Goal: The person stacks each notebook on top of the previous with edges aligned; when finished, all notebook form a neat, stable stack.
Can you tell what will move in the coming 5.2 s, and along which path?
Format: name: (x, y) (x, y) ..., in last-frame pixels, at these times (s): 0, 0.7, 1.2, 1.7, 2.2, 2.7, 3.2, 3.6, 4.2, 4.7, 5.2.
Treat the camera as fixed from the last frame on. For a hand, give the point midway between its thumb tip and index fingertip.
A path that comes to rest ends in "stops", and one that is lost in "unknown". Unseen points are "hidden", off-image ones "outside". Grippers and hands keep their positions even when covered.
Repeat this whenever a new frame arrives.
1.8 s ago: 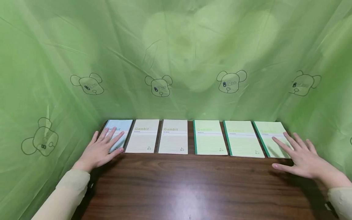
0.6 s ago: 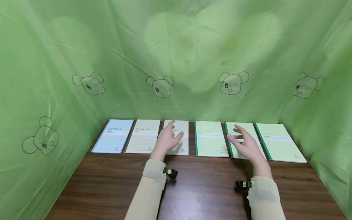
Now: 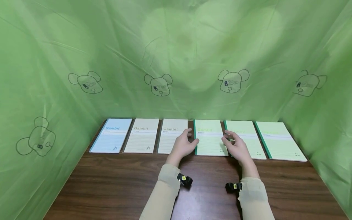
green Gambit notebook: (210, 137) (210, 137) (211, 136) (210, 134) (210, 134) (193, 131) (180, 131) (175, 132) (175, 135) stops
left hand: (194, 134) (199, 137) (195, 135) (194, 135) (195, 135) (177, 133) (165, 133) (159, 135) (158, 137) stops
right hand: (224, 135) (223, 137) (222, 136) (223, 138) (223, 137) (205, 135) (192, 137) (186, 137) (186, 139) stops

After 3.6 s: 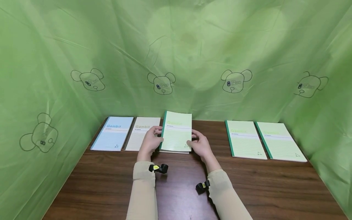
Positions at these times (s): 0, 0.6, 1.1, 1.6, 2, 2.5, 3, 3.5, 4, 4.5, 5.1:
left hand: (161, 134) (160, 136) (159, 137) (159, 137) (160, 138) (160, 138) (161, 133) (194, 128) (226, 137) (233, 144) (234, 147)
right hand: (188, 136) (188, 138) (187, 140) (187, 140) (187, 140) (187, 139) (189, 137) (222, 131) (265, 137) (263, 144) (262, 143)

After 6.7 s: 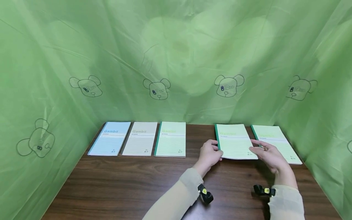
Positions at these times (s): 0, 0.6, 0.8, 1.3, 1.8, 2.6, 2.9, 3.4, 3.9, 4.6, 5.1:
green Gambit notebook: (235, 141) (214, 137) (200, 135) (182, 130) (172, 134) (170, 138) stops
left hand: (219, 149) (197, 144) (185, 141) (167, 137) (156, 143) (154, 147) (155, 148) (156, 146) (156, 145) (157, 140) (165, 132)
right hand: (251, 145) (227, 140) (214, 141) (196, 134) (186, 139) (182, 143) (183, 144) (184, 147) (183, 148) (184, 147) (193, 141)

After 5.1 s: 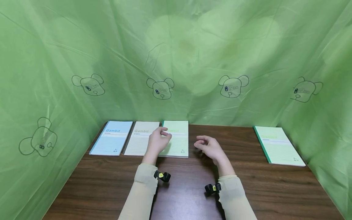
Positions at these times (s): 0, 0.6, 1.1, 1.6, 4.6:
green Gambit notebook: (277, 145) (277, 145) (277, 145) (277, 145) (261, 144)
left hand: (168, 132) (199, 131) (228, 134) (248, 144) (243, 152)
right hand: (196, 142) (235, 135) (285, 144) (292, 146) unknown

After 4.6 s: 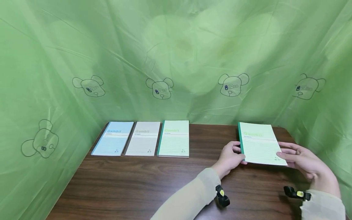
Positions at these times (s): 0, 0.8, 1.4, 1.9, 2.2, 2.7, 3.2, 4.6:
green Gambit notebook: (261, 143) (232, 132) (209, 129) (191, 127) (183, 127) (176, 130) (174, 133) (174, 136)
left hand: (244, 151) (216, 140) (192, 137) (174, 134) (167, 134) (160, 138) (158, 140) (159, 144)

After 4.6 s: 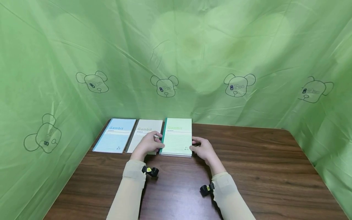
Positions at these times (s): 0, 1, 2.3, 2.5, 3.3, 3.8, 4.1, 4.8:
beige Gambit notebook: (145, 136) (145, 136) (145, 136) (145, 136) (145, 137) (142, 135) (142, 133) (150, 128)
left hand: (162, 143) (161, 142) (132, 132) (130, 133) (132, 137) (125, 135) (125, 135) (134, 132)
right hand: (190, 143) (190, 144) (156, 137) (153, 137) (150, 140) (151, 139) (153, 137) (163, 135)

